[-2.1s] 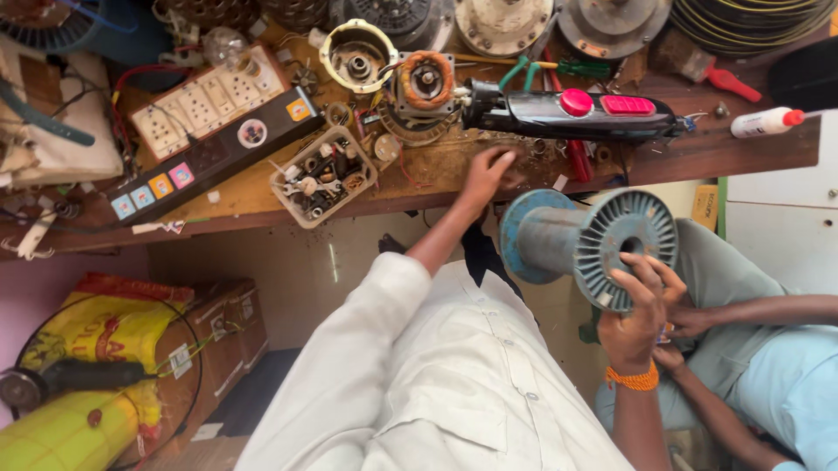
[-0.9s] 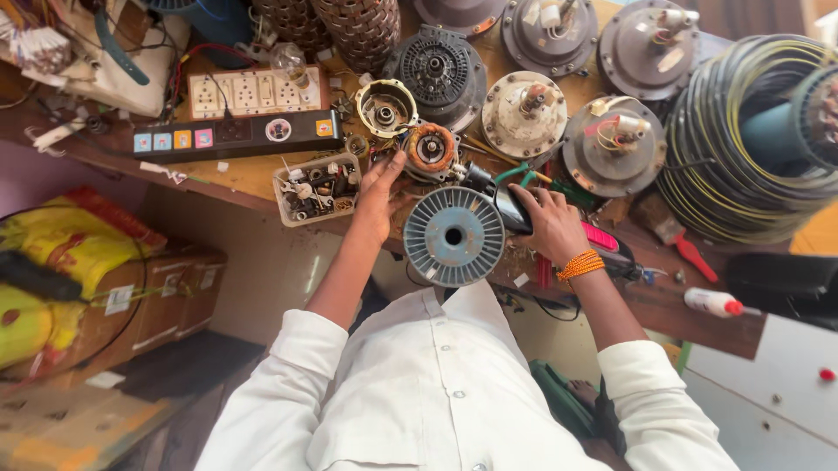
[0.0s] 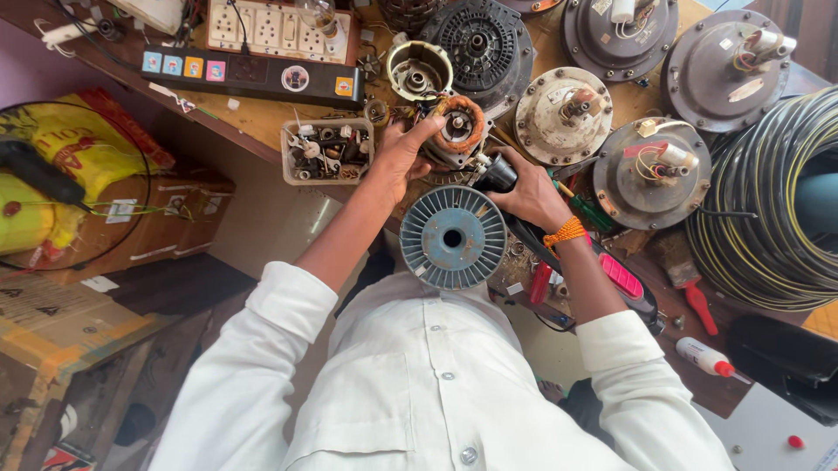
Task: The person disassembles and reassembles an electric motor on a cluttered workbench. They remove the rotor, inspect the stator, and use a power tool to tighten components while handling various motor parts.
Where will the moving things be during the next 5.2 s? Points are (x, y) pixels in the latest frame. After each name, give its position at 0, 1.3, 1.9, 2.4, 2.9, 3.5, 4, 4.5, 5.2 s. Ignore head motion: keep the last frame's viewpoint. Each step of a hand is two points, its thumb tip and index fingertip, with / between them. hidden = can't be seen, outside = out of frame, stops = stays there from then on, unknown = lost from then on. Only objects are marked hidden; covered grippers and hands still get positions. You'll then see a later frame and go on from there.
blue plastic spool: (452, 238) (452, 238) (452, 238) (452, 238) (452, 238) (452, 238) (452, 238) (452, 238) (389, 191)
fan motor on black stand with pink buttons: (498, 174) (438, 169) (432, 154) (424, 131) (424, 111) (457, 100) (407, 155) (405, 171) (415, 192)
round brass-coloured motor end cover: (419, 72) (400, 80) (398, 63) (398, 47) (389, 23) (381, 64) (364, 105) (372, 91) (378, 123)
left hand: (438, 119)/(436, 123) (435, 125)/(441, 128) (440, 113)/(443, 114) (439, 122)/(444, 99) (441, 138)/(440, 107) (408, 177)/(408, 149) (421, 135)/(427, 136) (417, 146)/(419, 149) (415, 209)/(409, 180)
right hand: (483, 198)/(494, 152) (491, 202)/(503, 164) (490, 191)/(510, 158) (492, 187)/(511, 142) (488, 214)/(507, 173) (474, 246)/(493, 200) (483, 219)/(491, 212) (479, 216)/(495, 208) (472, 225)/(480, 175)

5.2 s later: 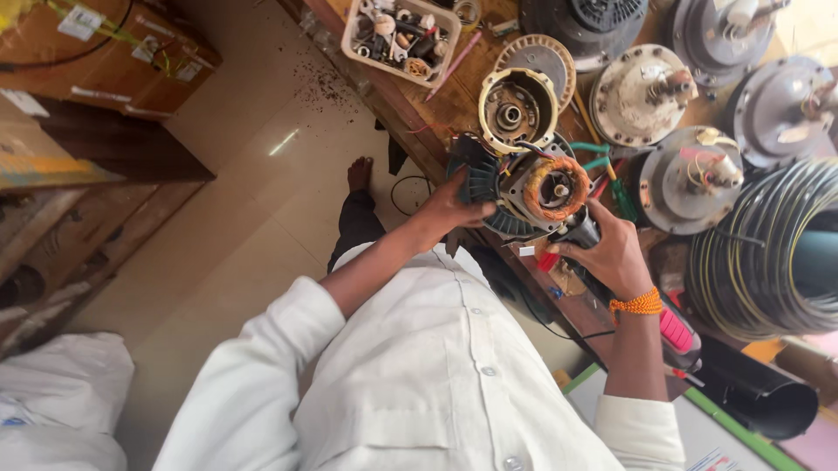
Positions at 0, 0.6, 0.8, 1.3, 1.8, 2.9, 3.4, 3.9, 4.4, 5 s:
blue plastic spool: (484, 186) (495, 186) (490, 190) (488, 189) (508, 146) stops
fan motor on black stand with pink buttons: (576, 225) (575, 211) (563, 219) (577, 220) (562, 209) (562, 202) (576, 182) (581, 187) (587, 175) (576, 173)
round brass-coloured motor end cover: (517, 111) (507, 95) (495, 103) (519, 120) (499, 92) (520, 87) (468, 89) (453, 108) (471, 83) (469, 88)
left hand: (489, 208)/(484, 170) (480, 192)/(486, 162) (471, 192)/(483, 159) (481, 193)/(491, 166) (407, 106)/(409, 98) (484, 177)/(493, 154) (479, 174)/(479, 155) (471, 176)/(465, 167) (505, 155)/(482, 147) (499, 162)/(481, 156)
right hand: (548, 249)/(573, 200) (548, 233)/(577, 190) (539, 240)/(573, 215) (552, 236)/(571, 203) (544, 231)/(564, 187) (520, 232)/(567, 162) (540, 224)/(563, 129) (542, 216)/(557, 124) (552, 195)/(582, 130) (561, 144)/(549, 126)

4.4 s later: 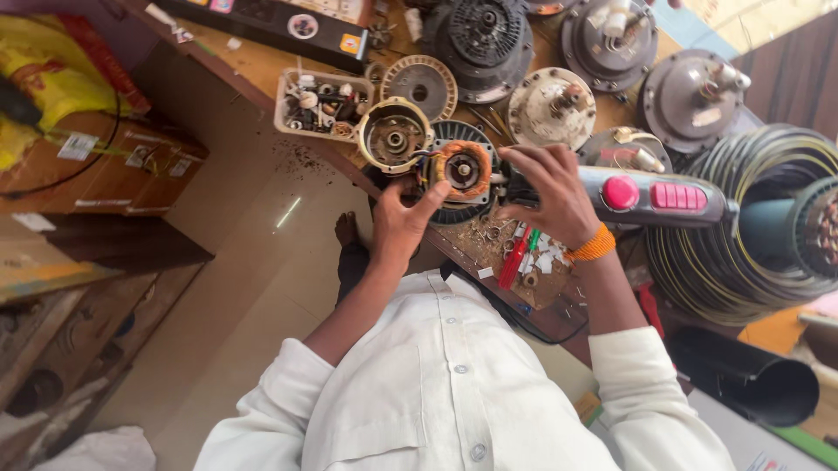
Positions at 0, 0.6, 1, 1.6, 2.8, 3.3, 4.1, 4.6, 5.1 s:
fan motor on black stand with pink buttons: (521, 187) (509, 188) (504, 182) (521, 175) (508, 187) (508, 187) (508, 187) (532, 192) (549, 187)
round brass-coloured motor end cover: (395, 136) (392, 142) (392, 142) (406, 126) (414, 146) (427, 141) (442, 169) (476, 183) (481, 179)
left hand: (444, 188)/(428, 184) (441, 195)/(431, 191) (402, 208)/(405, 207) (456, 209)/(452, 143) (411, 188)/(394, 89) (415, 170)/(419, 101) (413, 181)/(402, 91) (442, 193)/(455, 132) (447, 186)/(452, 146)
right hand: (497, 211)/(504, 150) (488, 167)/(472, 155) (496, 162)/(490, 152) (507, 171)/(500, 158) (388, 139)/(389, 94) (393, 168)/(385, 112) (478, 223)/(385, 138) (491, 227)/(459, 143) (486, 226)/(470, 141)

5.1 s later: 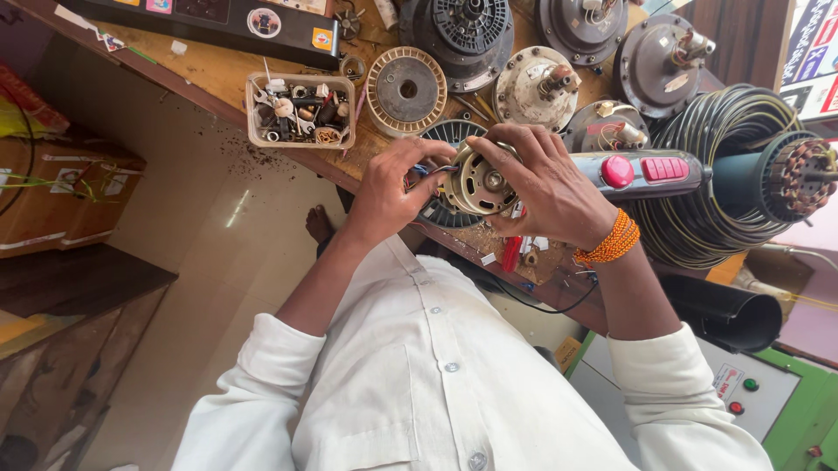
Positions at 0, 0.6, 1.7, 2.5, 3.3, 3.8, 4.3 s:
fan motor on black stand with pink buttons: (557, 177) (560, 179) (561, 190) (563, 195) (547, 202) (564, 213) (576, 221)
round brass-coloured motor end cover: (487, 177) (471, 180) (472, 196) (474, 196) (482, 181) (480, 181) (504, 189)
left hand: (449, 187)/(452, 144) (465, 227)/(450, 135) (456, 231)/(441, 153) (458, 228)/(443, 150) (454, 224)/(445, 145) (451, 218)/(451, 145) (477, 178)/(456, 132)
right hand: (495, 224)/(474, 138) (455, 227)/(471, 138) (459, 226)/(448, 165) (461, 225)/(452, 166) (452, 164)/(439, 97) (526, 129)/(513, 107) (561, 252)/(552, 246)

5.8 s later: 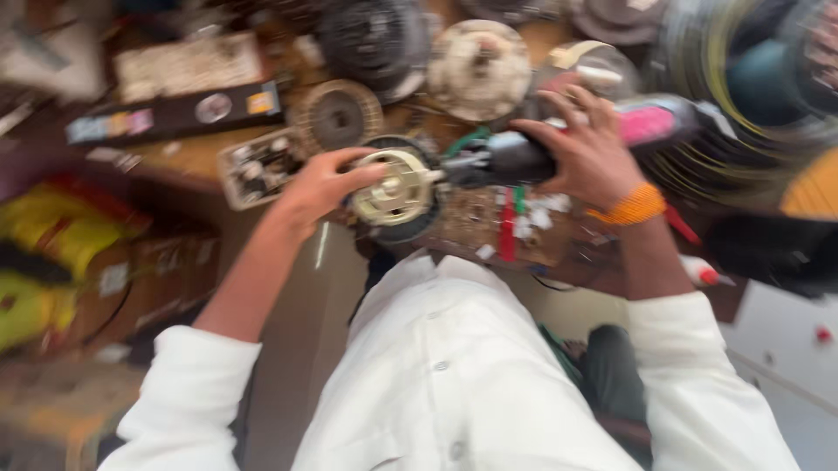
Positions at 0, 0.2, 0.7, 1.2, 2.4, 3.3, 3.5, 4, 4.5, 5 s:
fan motor on black stand with pink buttons: (504, 160) (493, 171) (482, 186) (490, 168) (504, 160) (518, 181) (509, 177) (508, 145) (503, 151) (523, 165)
round brass-coloured motor end cover: (393, 187) (401, 188) (408, 200) (406, 185) (398, 187) (391, 204) (376, 183) (379, 145) (380, 140) (417, 149)
left hand: (378, 174)/(377, 160) (383, 177)/(391, 161) (391, 181)/(394, 164) (387, 178)/(392, 149) (407, 200)/(380, 129) (371, 177)/(359, 107) (351, 139)/(368, 107) (363, 128)/(391, 155) (373, 116)/(374, 134) (447, 228)/(410, 127)
right hand: (531, 198)/(517, 125) (682, 101)/(638, 126) (403, 98)/(404, 140) (456, 224)/(464, 232) (472, 185)/(480, 141) (474, 205)/(517, 136) (476, 206)/(523, 135) (468, 153)/(494, 132) (478, 147)/(484, 138) (500, 164)/(501, 152)

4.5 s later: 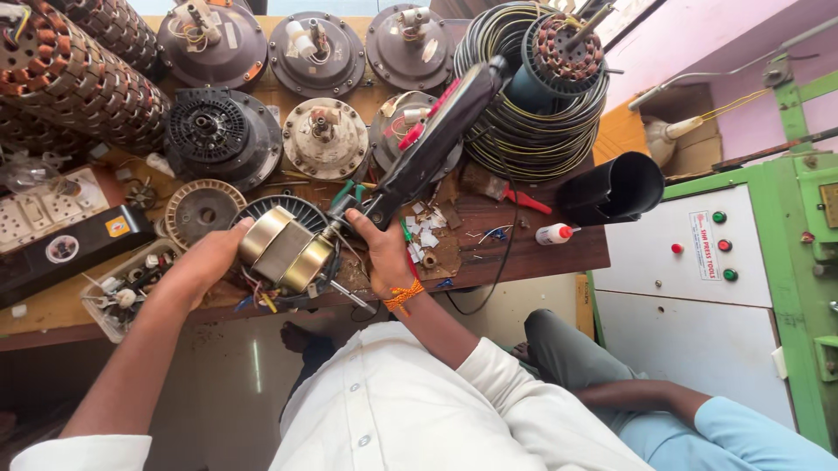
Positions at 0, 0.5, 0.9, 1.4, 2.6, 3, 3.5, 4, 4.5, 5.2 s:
fan motor on black stand with pink buttons: (380, 207) (395, 214) (390, 208) (372, 194) (365, 190) stops
round brass-coloured motor end cover: (264, 233) (289, 232) (282, 224) (281, 205) (275, 195) stops
left hand: (248, 214)/(258, 229) (346, 293)/(274, 214) (324, 280)/(259, 212) (325, 265)/(261, 195) (321, 254)/(253, 183) (320, 253)/(253, 183) (320, 250)/(249, 180) (324, 249)/(252, 180) stops
right hand: (351, 212)/(357, 201) (379, 219)/(379, 208) (399, 218)/(378, 209) (362, 301)/(374, 289) (369, 290)/(364, 295) (369, 280)/(354, 302) (375, 278)/(361, 294) (374, 276)/(362, 293) (374, 275)/(357, 297) (370, 282)/(362, 303)

